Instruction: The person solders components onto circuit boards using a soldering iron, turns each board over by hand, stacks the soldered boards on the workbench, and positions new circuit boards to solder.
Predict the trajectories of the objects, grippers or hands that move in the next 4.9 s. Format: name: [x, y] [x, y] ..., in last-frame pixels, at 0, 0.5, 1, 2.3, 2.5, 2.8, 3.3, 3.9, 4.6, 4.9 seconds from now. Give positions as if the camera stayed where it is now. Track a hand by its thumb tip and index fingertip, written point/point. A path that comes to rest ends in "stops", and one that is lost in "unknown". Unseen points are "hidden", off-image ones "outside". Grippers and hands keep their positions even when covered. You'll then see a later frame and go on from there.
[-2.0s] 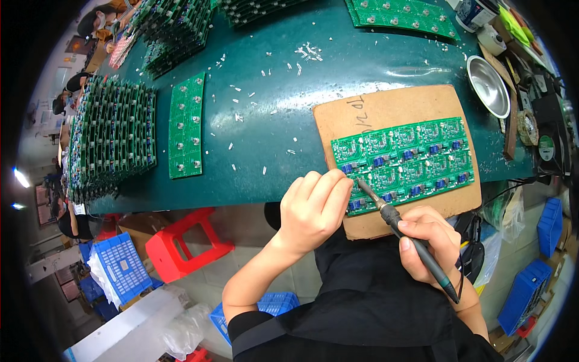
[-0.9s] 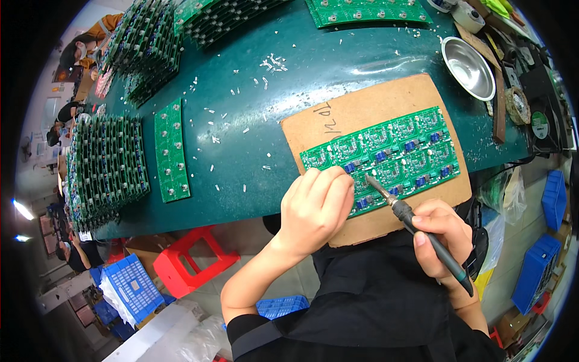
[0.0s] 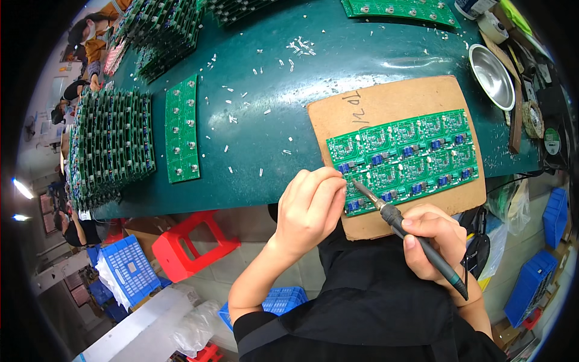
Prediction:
soldering iron: [407, 232] [461, 224] [456, 218] [482, 208] [485, 210] [476, 211] [499, 205] [496, 199] stops
left hand: [336, 188]/[339, 183] [387, 178]/[392, 174] [394, 165]/[399, 163] [420, 162]/[428, 157] [418, 160]/[427, 157] [419, 158]/[428, 157] [429, 162]/[437, 153] [446, 150]/[452, 146] stops
right hand: [408, 234]/[412, 223] [461, 230]/[465, 220] [453, 221]/[456, 211] [479, 211]/[482, 201] [483, 214]/[487, 204] [473, 213]/[478, 203] [501, 210]/[501, 200] [498, 204]/[499, 196] [496, 204]/[497, 193] [497, 201]/[497, 190]

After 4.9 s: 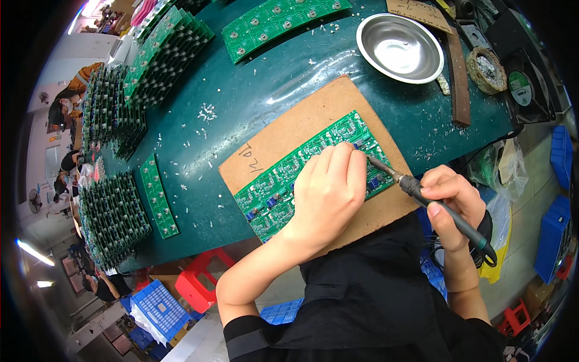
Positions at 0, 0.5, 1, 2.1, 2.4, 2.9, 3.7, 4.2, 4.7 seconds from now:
soldering iron: [427, 201] [504, 149] [428, 152] [395, 157] [389, 156] [473, 158] [463, 141] [432, 168] [518, 146]
green circuit board panel: [314, 174] [314, 174] [311, 180] [296, 190] [290, 192] [178, 149] [162, 192] [158, 196] [158, 196]
cardboard pad with pink foam backing: [318, 170] [318, 170] [318, 170] [318, 170] [318, 170] [318, 170] [318, 170] [323, 174] [359, 197]
left hand: [355, 162]/[357, 160] [350, 169]/[352, 167] [245, 208]/[239, 200] [234, 180]/[227, 174] [232, 187]/[218, 176] [170, 208]/[161, 204] [152, 211]/[142, 205] [208, 61]/[219, 59] [248, 42]/[243, 47]
right hand: [429, 205]/[427, 192] [498, 121]/[499, 106] [394, 183]/[407, 167] [344, 216]/[348, 209] [337, 218]/[333, 216] [442, 134]/[436, 110] [445, 146]/[438, 134] [415, 205]/[424, 193] [477, 191]/[499, 177]

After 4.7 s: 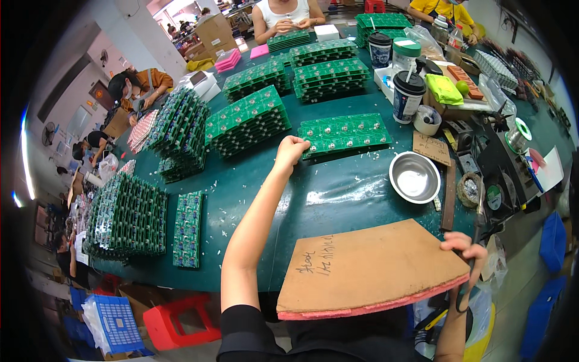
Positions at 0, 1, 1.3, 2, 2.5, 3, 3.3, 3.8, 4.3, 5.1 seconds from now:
soldering iron: [477, 233] [425, 198] [416, 208] [408, 186] [390, 228] [367, 236] [322, 274] [308, 279] [313, 275] [342, 251]
green circuit board panel: [345, 133] hidden hidden [320, 217] [334, 257] stops
cardboard pad with pink foam backing: [371, 270] [332, 228] [326, 237] [331, 228] [337, 251] stops
left hand: [310, 144]/[304, 146] [272, 251]/[271, 238] [265, 266]/[261, 254] [262, 264]/[255, 245] [275, 269]/[280, 270] [239, 242]/[246, 239] [268, 248]/[266, 245] [278, 251]/[275, 249] [280, 251]/[278, 250] [278, 251]/[276, 245]
right hand: [448, 265]/[465, 256] [403, 195]/[405, 182] [391, 203]/[394, 188] [398, 210]/[390, 185] [397, 251]/[387, 247] [371, 263]/[361, 246] [325, 282]/[321, 267] [312, 286]/[304, 270] [318, 281]/[312, 265] [345, 256]/[343, 245]

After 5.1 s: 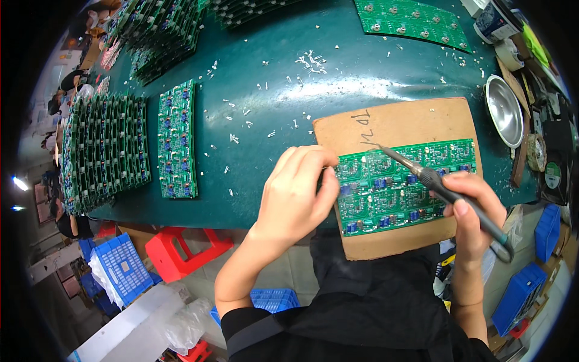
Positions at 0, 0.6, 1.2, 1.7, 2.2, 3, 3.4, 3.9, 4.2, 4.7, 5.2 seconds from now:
soldering iron: [445, 192] [425, 218] [451, 208] [453, 210] [459, 206] [475, 197] [477, 200] [484, 200] [486, 198] [530, 190] [494, 196]
left hand: [330, 169]/[330, 161] [362, 163]/[365, 157] [364, 165]/[369, 160] [391, 161]/[394, 153] [398, 155]/[400, 152] [420, 151]/[422, 144] [421, 151]/[421, 144] [422, 152]/[425, 147] [423, 152]/[428, 148] [431, 139]/[434, 133] [443, 148]/[446, 141]
right hand: [454, 203]/[444, 181] [424, 223]/[424, 203] [455, 220]/[454, 200] [455, 217]/[455, 198] [461, 214]/[458, 193] [479, 205]/[478, 188] [478, 209]/[478, 192] [484, 208]/[484, 190] [492, 204]/[491, 187] [528, 201]/[532, 186] [497, 202]/[495, 188]

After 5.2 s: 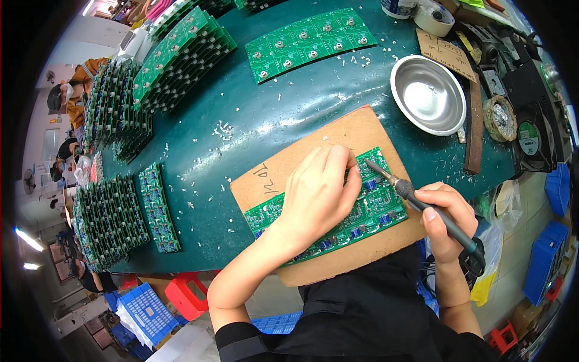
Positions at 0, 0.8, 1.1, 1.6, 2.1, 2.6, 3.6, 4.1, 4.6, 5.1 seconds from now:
soldering iron: [422, 205] [424, 203] [494, 180] [376, 259] [316, 285] [311, 287] [336, 281] [349, 278] [371, 268] [372, 267]
left hand: [351, 170]/[348, 164] [357, 166]/[354, 163] [354, 170]/[355, 166] [252, 237]/[252, 232] [264, 245]/[258, 244] [269, 239]/[263, 240] [289, 231]/[286, 232] [290, 232]/[290, 231] [310, 224]/[310, 222] [314, 219]/[315, 221]
right hand: [427, 211]/[422, 195] [431, 208]/[425, 192] [488, 175]/[488, 156] [390, 276]/[387, 257] [319, 287]/[309, 278] [316, 290]/[302, 282] [339, 282]/[330, 272] [354, 280]/[347, 270] [374, 272]/[369, 260] [375, 271]/[370, 259]

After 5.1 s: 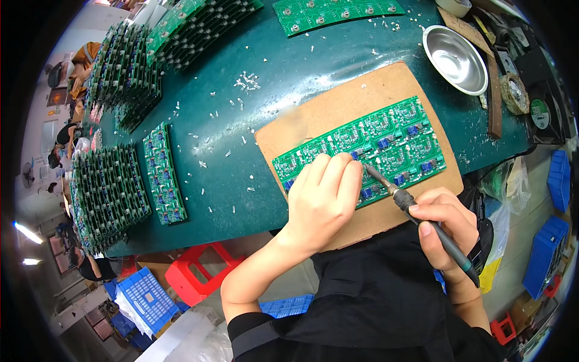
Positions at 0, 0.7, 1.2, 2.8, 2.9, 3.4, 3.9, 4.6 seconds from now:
soldering iron: [420, 217] [444, 205] [449, 200] [518, 154] [509, 158] [510, 148] [507, 141] [497, 140]
green circuit board panel: [362, 157] [362, 157] [362, 157] [362, 157] [362, 157] [385, 169] [371, 159] [352, 177]
left hand: [350, 171]/[355, 170] [377, 161]/[381, 156] [377, 157]/[384, 154] [396, 149]/[403, 143] [336, 148]/[334, 133] [260, 168]/[250, 161] [270, 158]/[259, 152] [271, 168]/[256, 156]
right hand: [423, 222]/[418, 208] [446, 210]/[443, 194] [451, 207]/[446, 192] [513, 131]/[512, 117] [489, 153]/[491, 139] [485, 178]/[498, 144] [463, 185]/[477, 157] [430, 203]/[457, 186]

